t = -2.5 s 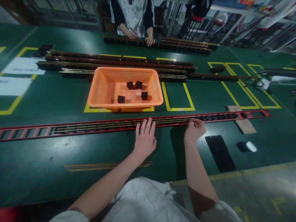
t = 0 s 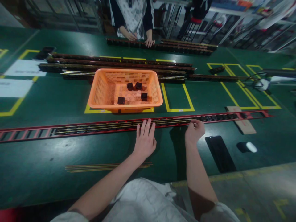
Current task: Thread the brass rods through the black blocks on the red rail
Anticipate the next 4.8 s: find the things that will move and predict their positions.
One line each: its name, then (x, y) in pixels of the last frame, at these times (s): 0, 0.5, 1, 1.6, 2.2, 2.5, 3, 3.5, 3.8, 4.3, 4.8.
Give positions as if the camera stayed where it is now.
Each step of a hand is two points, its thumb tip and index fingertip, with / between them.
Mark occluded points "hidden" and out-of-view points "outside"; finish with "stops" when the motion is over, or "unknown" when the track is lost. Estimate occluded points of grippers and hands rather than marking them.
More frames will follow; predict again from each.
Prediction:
long red rail with black blocks: (135, 126) (135, 126) (134, 125) (130, 125) (122, 126) (117, 126) (104, 123) (102, 119) (98, 123) stops
left hand: (154, 137)/(155, 124) (136, 132)/(137, 117) (112, 131)/(113, 118) (111, 131)/(112, 121) (101, 133)/(104, 121) (94, 132)/(97, 120) (78, 127)/(82, 116) (76, 122)/(81, 111) (72, 128)/(77, 117) (72, 126)/(76, 116) (103, 128)/(104, 112)
right hand: (192, 123)/(191, 121) (176, 125)/(176, 113) (169, 126)/(164, 116) (168, 126)/(164, 117) (162, 126)/(159, 117) (159, 126)/(155, 117) (144, 124)/(142, 116) (140, 123)/(139, 114) (139, 126)/(136, 116) stops

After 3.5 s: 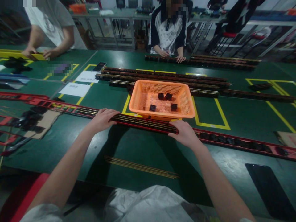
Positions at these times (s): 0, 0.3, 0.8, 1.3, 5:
long red rail with black blocks: (138, 123) (135, 126) (134, 124) (137, 125) (136, 129)
left hand: (115, 121)/(120, 113) (113, 126)/(117, 117) (112, 124)/(115, 117) (137, 131)/(140, 117) unknown
right hand: (169, 133)/(168, 124) (167, 135)/(166, 125) (165, 133)/(164, 124) (165, 134)/(165, 124) (144, 136)/(142, 126)

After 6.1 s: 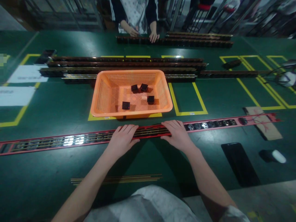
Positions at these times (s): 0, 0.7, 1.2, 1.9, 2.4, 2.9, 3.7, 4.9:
thin brass rod: hidden hidden hidden (113, 179) (113, 179) (117, 175) (133, 151) (162, 133)
left hand: (138, 139)/(138, 127) (152, 138)/(153, 124) (147, 138)/(149, 126) (143, 143)/(147, 135) (138, 175)/(142, 172) (137, 173)/(146, 169) (144, 148)/(147, 149) (170, 135)/(171, 133)
right hand: (162, 135)/(161, 124) (177, 133)/(175, 121) (178, 134)/(175, 124) (171, 140)/(168, 133) (146, 164)/(145, 162) (152, 169)/(151, 167) (172, 149)/(168, 145) (198, 129)/(194, 129)

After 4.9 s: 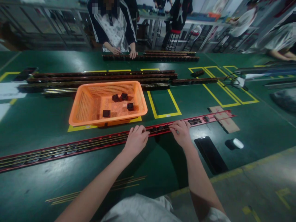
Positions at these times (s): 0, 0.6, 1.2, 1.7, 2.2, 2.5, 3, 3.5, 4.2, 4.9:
right hand: (172, 127)/(169, 128) (172, 127)/(168, 128) (173, 128)/(167, 128) (172, 128)/(168, 129) (172, 128)/(168, 128) (172, 128)/(168, 129) (172, 127)/(168, 129) (172, 127)/(168, 129) (171, 128)/(168, 129) (188, 129)/(187, 123)

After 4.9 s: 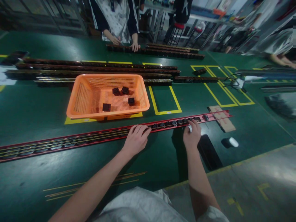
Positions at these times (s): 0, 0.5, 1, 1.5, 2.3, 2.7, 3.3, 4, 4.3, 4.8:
thin brass rod: hidden hidden hidden hidden (95, 185) (95, 185) (96, 182) (96, 174) (102, 165) (133, 144)
left hand: (145, 135)/(151, 129) (145, 135)/(151, 130) (146, 135)/(151, 130) (146, 136)/(151, 130) (143, 169)/(144, 167) (146, 165)/(147, 164) (148, 169)/(149, 167) (140, 150)/(142, 153) (135, 148)/(136, 147) (127, 147)/(130, 146)
right hand: (188, 126)/(188, 120) (188, 127)/(187, 122) (189, 128)/(187, 122) (188, 127)/(187, 122) (187, 126)/(187, 122) (187, 126)/(187, 122) (187, 126)/(187, 121) (145, 147)/(146, 153) (147, 139)/(148, 144) (173, 127)/(172, 126)

